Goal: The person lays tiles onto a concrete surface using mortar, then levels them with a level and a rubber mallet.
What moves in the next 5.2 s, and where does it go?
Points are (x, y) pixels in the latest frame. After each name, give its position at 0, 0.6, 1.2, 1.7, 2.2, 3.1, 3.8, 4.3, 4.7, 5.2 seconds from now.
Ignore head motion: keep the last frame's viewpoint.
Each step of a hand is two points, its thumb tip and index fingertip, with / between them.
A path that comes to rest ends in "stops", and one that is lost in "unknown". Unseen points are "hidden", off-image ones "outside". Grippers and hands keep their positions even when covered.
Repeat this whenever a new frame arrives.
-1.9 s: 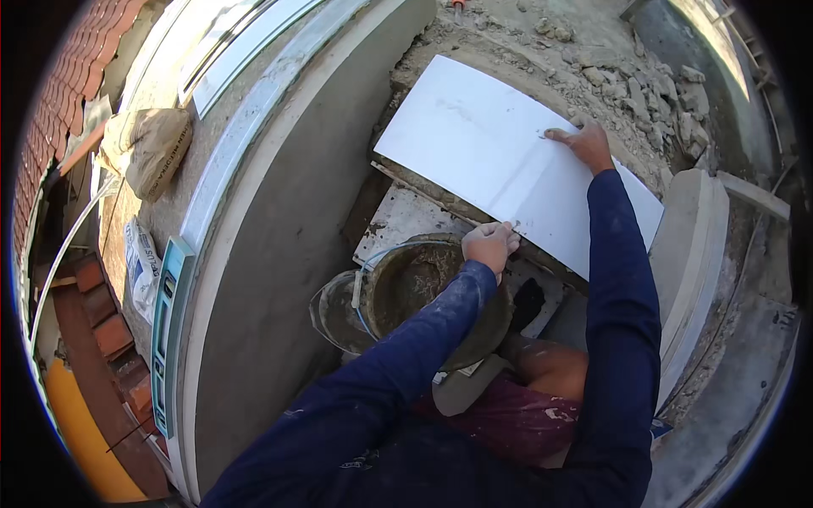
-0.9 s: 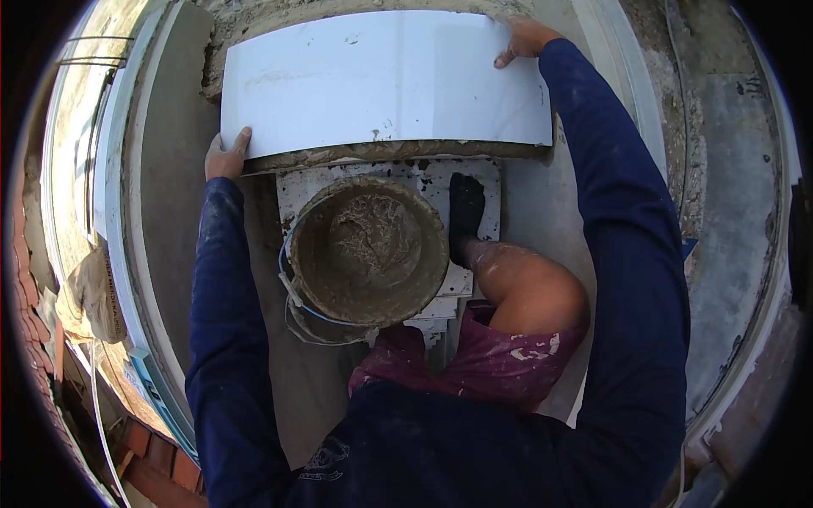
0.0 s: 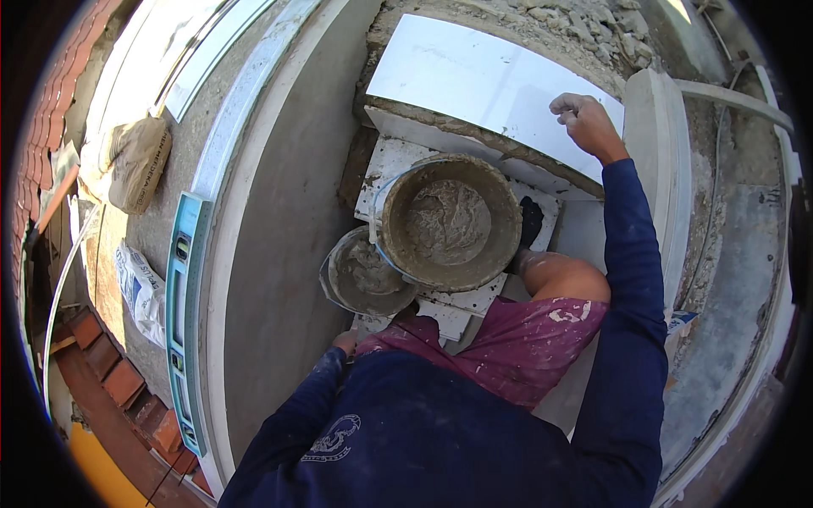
turquoise spirit level: (182, 328) (182, 328) (182, 328) (185, 325) (175, 260) (506, 74) stops
rubber mallet with wooden handle: hidden (623, 414) (654, 358) (682, 366) (592, 199) (649, 210) (635, 204) (580, 209) (571, 192) (679, 207)
left hand: (355, 326)/(355, 337) (319, 285)/(343, 287) (373, 343)/(366, 341) (208, 367)/(166, 340) (170, 379)/(142, 331) (496, 80)/(497, 63) (522, 112)/(512, 86) (550, 231)/(545, 213) (545, 175)/(533, 183) (547, 135)/(539, 136)
right hand: (567, 114)/(558, 113) (507, 240)/(500, 219) (642, 375)/(657, 366) (694, 341)/(714, 318) (593, 166)/(607, 141) (631, 211)/(645, 193) (620, 200)/(626, 187) (585, 185)/(598, 164) (559, 224)/(580, 178) (639, 222)/(635, 227)

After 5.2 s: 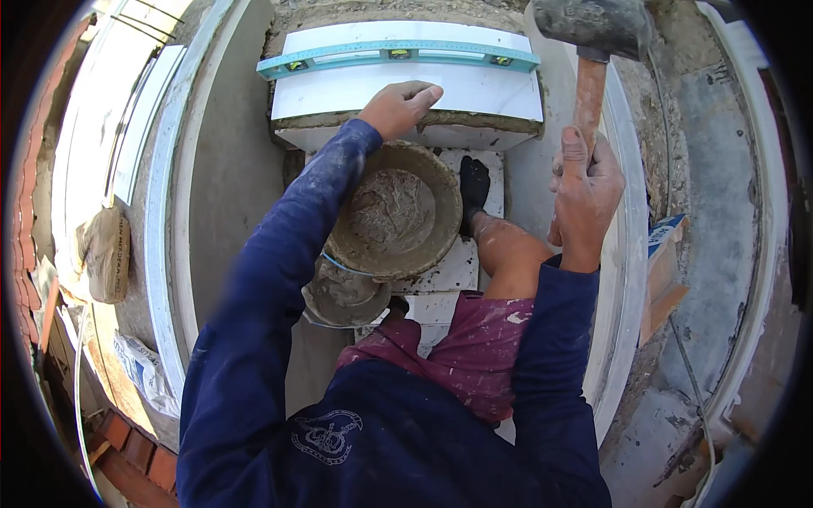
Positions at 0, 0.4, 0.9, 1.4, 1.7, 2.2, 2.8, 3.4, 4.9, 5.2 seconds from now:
rubber mallet with wooden handle: (588, 89) (581, 62) outside (570, 8) (569, 5) (552, 0) outside (583, 49) stops
left hand: (437, 87)/(437, 94) (497, 120)/(490, 91) (498, 120)/(493, 90) (497, 116)/(492, 87) (496, 115)/(492, 87) (497, 116)/(493, 88) (496, 116)/(492, 88) (497, 115)/(492, 88) (310, 87)/(273, 91) (309, 88)/(271, 89)
right hand: (559, 131)/(561, 140) (568, 87)/(572, 79) (606, 4)/outside (552, 21)/(547, 5) outside outside outside (564, 37)/(574, 40) stops

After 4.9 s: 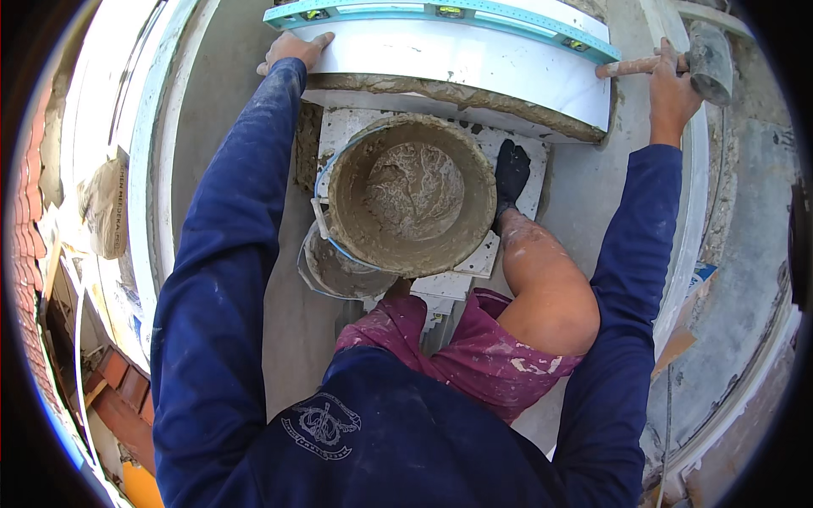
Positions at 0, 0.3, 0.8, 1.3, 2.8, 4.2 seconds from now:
turquoise spirit level: (450, 10) (450, 10) (450, 10) (450, 10) (450, 10) (375, 17)
rubber mallet with wooden handle: (671, 63) (676, 61) (665, 57) (674, 57) outside (617, 147)
left hand: (333, 37)/(290, 38) (333, 37)/(287, 36) (334, 38)/(292, 40) (335, 37)/(294, 39) (336, 38)/(292, 39) outside
right hand: (661, 42)/(664, 50) (662, 39)/(664, 48) (653, 36)/(661, 46) (659, 39)/(660, 49) outside (571, 152)/(551, 190)

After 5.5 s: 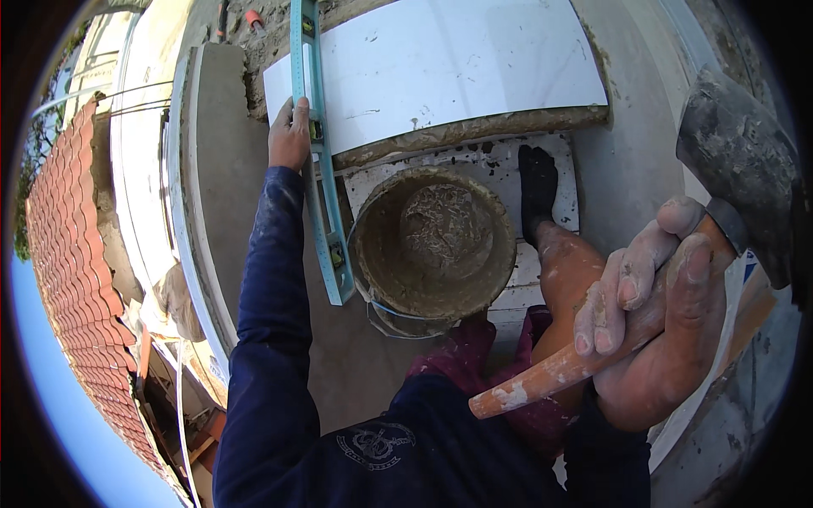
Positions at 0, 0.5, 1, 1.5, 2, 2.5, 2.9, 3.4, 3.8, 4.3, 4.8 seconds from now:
rubber mallet with wooden handle: (686, 260) (578, 32) (386, 68) (379, 58) (306, 23) (276, 60) (282, 56) (284, 63) (296, 68) (366, 53) (473, 52)
left hand: (304, 99)/(300, 98) (324, 104)/(312, 105) (324, 104)/(313, 103) (321, 102)/(311, 105) (292, 97)/(291, 101) (289, 113)/(286, 102) (293, 112)/(295, 104) (295, 120)/(297, 105) (301, 108)/(294, 99) (299, 96)/(289, 81) (307, 90)/(294, 76)
right hand: (704, 251)/(661, 198) (516, 30)/(505, 22) (350, 90)/(351, 76) (365, 64)/(370, 48) (362, 65)/(363, 58) (331, 85)/(330, 76) (336, 93)/(335, 85) (340, 104)/(344, 98) (344, 95)/(348, 89) (370, 90)/(364, 76) (435, 72)/(442, 59)

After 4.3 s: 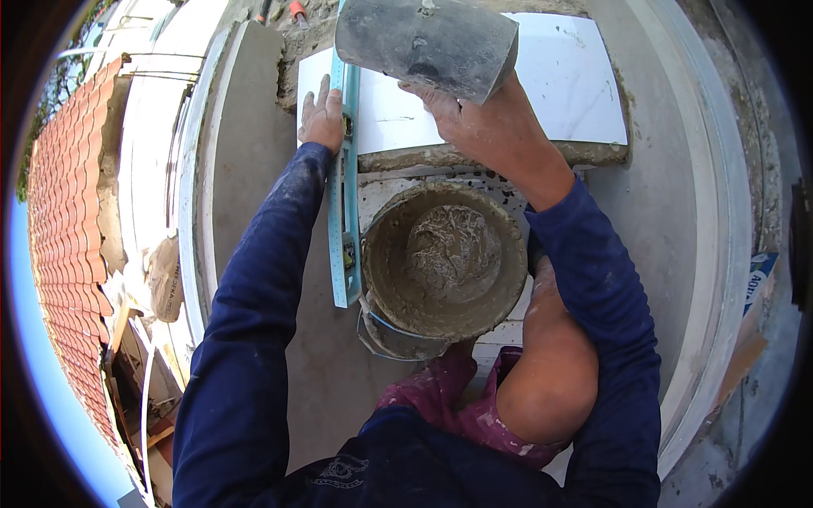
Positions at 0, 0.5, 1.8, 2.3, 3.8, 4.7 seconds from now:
turquoise spirit level: (346, 127) (354, 128) (345, 148) (345, 148) (345, 148) (346, 129)
rubber mallet with wooden handle: (429, 53) (528, 73) (507, 78) (513, 76) (632, 291) (683, 259)
left hand: (333, 93)/(324, 77) (342, 88)/(331, 73) (395, 363)/(400, 360) (397, 392)/(404, 391) (325, 223)/(334, 215) (351, 86)/(335, 95)
right hand: (425, 89)/(423, 74) (490, 84)/(497, 75) (482, 80)/(490, 81) (484, 76)/(497, 79) (626, 257)/(594, 255) (649, 263)/(628, 241)

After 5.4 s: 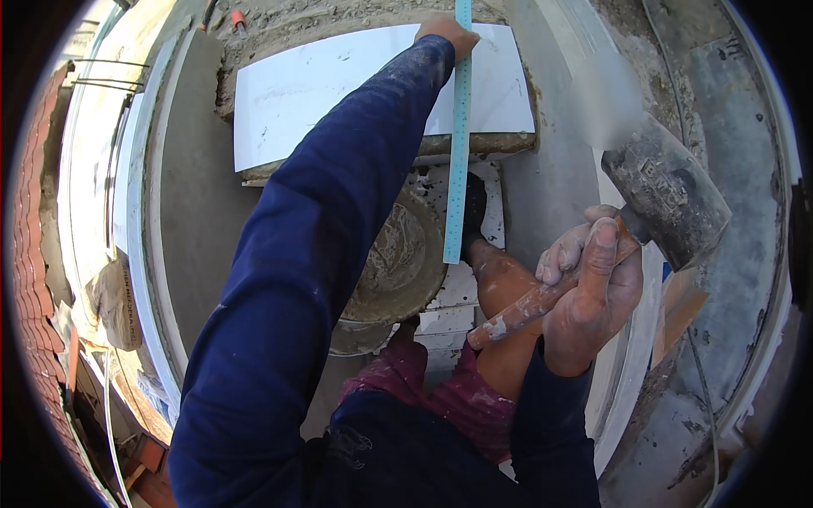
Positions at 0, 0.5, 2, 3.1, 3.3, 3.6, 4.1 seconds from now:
turquoise spirit level: (461, 95) (499, 104) (462, 90) stops
rubber mallet with wooden handle: (616, 241) (617, 242) (521, 79) (490, 68) (471, 65) (448, 56) (412, 56)
left hand: (475, 36)/(455, 39) (497, 44)/(475, 53) (371, 123)/(325, 82) (349, 125)/(318, 90) unknown
right hand: (608, 227)/(585, 211) (616, 228)/(597, 220) (501, 67)/(501, 68) (467, 62)/(466, 70) (451, 65)/(454, 65) (427, 66)/(429, 62) (394, 59)/(392, 61)

